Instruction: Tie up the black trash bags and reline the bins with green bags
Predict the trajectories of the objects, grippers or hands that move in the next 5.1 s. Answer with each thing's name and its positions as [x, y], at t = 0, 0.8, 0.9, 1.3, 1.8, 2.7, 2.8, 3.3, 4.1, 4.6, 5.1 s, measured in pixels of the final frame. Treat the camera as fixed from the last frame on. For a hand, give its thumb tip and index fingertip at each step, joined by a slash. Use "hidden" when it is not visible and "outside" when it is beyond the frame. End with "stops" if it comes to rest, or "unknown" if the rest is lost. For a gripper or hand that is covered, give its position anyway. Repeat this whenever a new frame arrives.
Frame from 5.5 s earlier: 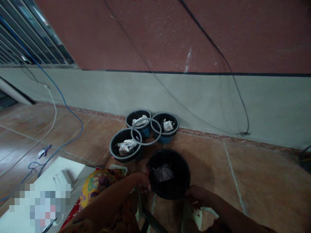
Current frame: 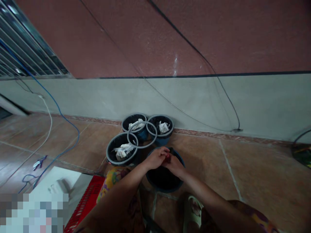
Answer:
right hand: [161, 163]/[159, 159] [167, 149]/[170, 160] [170, 147]/[173, 157] [195, 134]/[195, 140] [197, 134]/[198, 139] [189, 140]/[188, 139] [191, 141]/[188, 139] [169, 145]/[167, 144] [167, 152]/[165, 157] [169, 149]/[167, 158] [169, 148]/[168, 148]

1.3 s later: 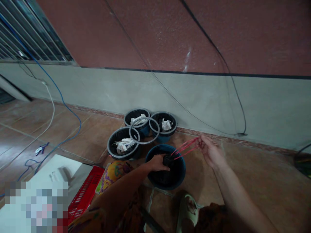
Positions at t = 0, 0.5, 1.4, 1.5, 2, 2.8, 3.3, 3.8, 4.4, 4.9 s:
right hand: [201, 135]/[200, 141] [204, 135]/[203, 141] [193, 141]/[192, 139] [195, 142]/[192, 139] [173, 144]/[171, 143] [169, 150]/[166, 155] [171, 148]/[168, 156] [171, 146]/[170, 147] [178, 151]/[181, 152] [179, 147]/[180, 149]

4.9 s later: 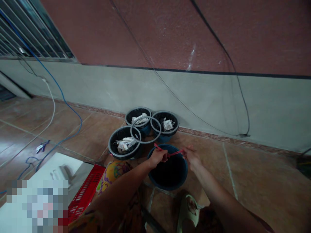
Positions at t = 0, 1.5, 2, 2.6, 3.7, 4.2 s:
left hand: [168, 150]/[166, 158] [168, 157]/[170, 157] [169, 159]/[170, 158] [167, 158]/[172, 159] stops
right hand: [181, 147]/[182, 149] [173, 156]/[171, 158] [172, 165]/[173, 169] [172, 157]/[168, 158] [176, 159]/[174, 160] [177, 161]/[174, 161]

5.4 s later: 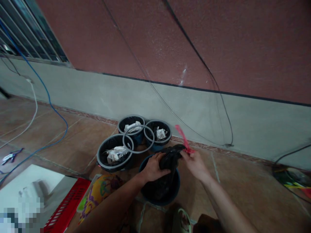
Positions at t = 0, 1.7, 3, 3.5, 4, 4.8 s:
black trash bag with red drawstring: [166, 170] [176, 148] stops
green plastic bag: hidden hidden [98, 192] [98, 192] [96, 193] [100, 182]
left hand: [169, 173]/[166, 155] [161, 167]/[159, 154] unknown
right hand: [179, 150]/[177, 153] [157, 151]/[156, 149] [141, 170]/[145, 169] [121, 168]/[122, 169] [101, 193]/[94, 187] [106, 167]/[105, 172]

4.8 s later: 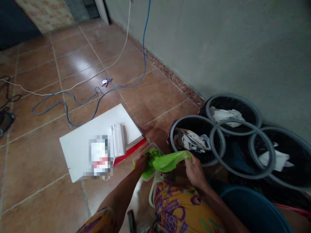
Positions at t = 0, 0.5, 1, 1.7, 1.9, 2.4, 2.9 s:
green plastic bag: [168, 161] [218, 191] outside outside outside outside outside

